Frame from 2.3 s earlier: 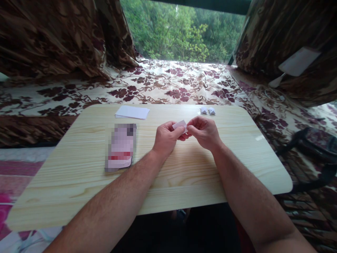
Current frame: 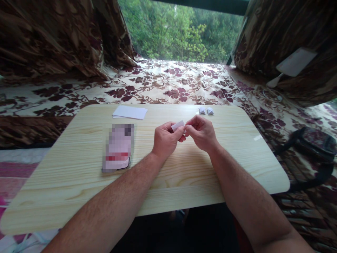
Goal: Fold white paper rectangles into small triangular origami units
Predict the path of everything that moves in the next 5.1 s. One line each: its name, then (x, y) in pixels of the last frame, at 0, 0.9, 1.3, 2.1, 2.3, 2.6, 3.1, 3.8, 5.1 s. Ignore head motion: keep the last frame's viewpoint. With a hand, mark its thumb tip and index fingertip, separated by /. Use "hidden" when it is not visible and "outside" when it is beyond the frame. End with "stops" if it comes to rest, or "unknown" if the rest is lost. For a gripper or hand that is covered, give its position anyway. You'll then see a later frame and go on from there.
right hand: (185, 126)/(188, 127) (184, 126)/(186, 129) (185, 124)/(186, 128) (180, 129)/(184, 131) (180, 129)/(184, 131) (182, 128)/(185, 130) (180, 129)/(183, 132) (182, 132)/(185, 135) (184, 131)/(187, 134)

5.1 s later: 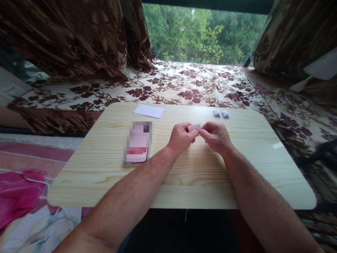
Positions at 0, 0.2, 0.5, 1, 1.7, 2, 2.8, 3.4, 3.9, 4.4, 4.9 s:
left hand: (199, 131)/(196, 135) (198, 131)/(195, 136) (198, 129)/(194, 135) (197, 125)/(193, 122) (201, 125)/(193, 120) (200, 126)/(193, 120) (200, 127)/(194, 120) (197, 129)/(193, 119) (195, 130)/(193, 121) (197, 128)/(194, 122) (197, 125)/(193, 120)
right hand: (200, 131)/(203, 135) (199, 131)/(202, 134) (199, 129)/(201, 132) (199, 126)/(201, 125) (202, 128)/(199, 126) (199, 129)/(198, 128) (200, 129)/(198, 129) (200, 131)/(194, 132) (200, 133)/(193, 132) (199, 132)/(195, 133) (202, 125)/(203, 130)

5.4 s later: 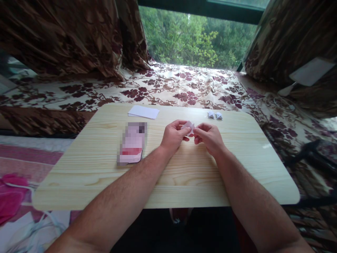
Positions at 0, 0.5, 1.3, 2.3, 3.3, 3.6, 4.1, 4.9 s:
left hand: (193, 127)/(190, 124) (193, 129)/(189, 123) (194, 131)/(190, 122) (193, 132)/(186, 122) (192, 132)/(184, 123) (193, 131)/(189, 126) (192, 128)/(190, 132) (194, 132)/(189, 134)

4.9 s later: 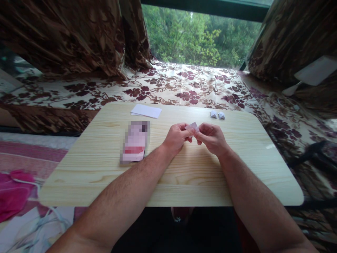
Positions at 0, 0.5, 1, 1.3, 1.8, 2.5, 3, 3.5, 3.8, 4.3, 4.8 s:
right hand: (194, 133)/(198, 137) (194, 130)/(199, 135) (193, 130)/(198, 135) (193, 132)/(196, 136) (194, 134)/(196, 137) (194, 133)/(197, 137) (192, 132)/(196, 136) (192, 131)/(196, 134) (194, 130)/(197, 133) (194, 129)/(197, 133) (199, 125)/(199, 122)

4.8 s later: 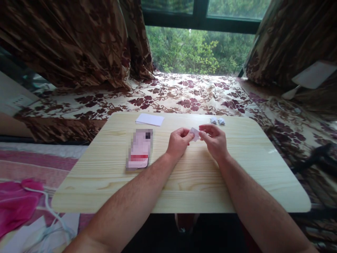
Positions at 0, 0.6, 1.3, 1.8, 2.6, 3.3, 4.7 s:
right hand: (200, 132)/(200, 128) (198, 135)/(198, 130) (197, 137)/(198, 137) (198, 137)/(198, 132) (198, 135)/(198, 133) (197, 137)/(196, 136) (198, 139)/(194, 139)

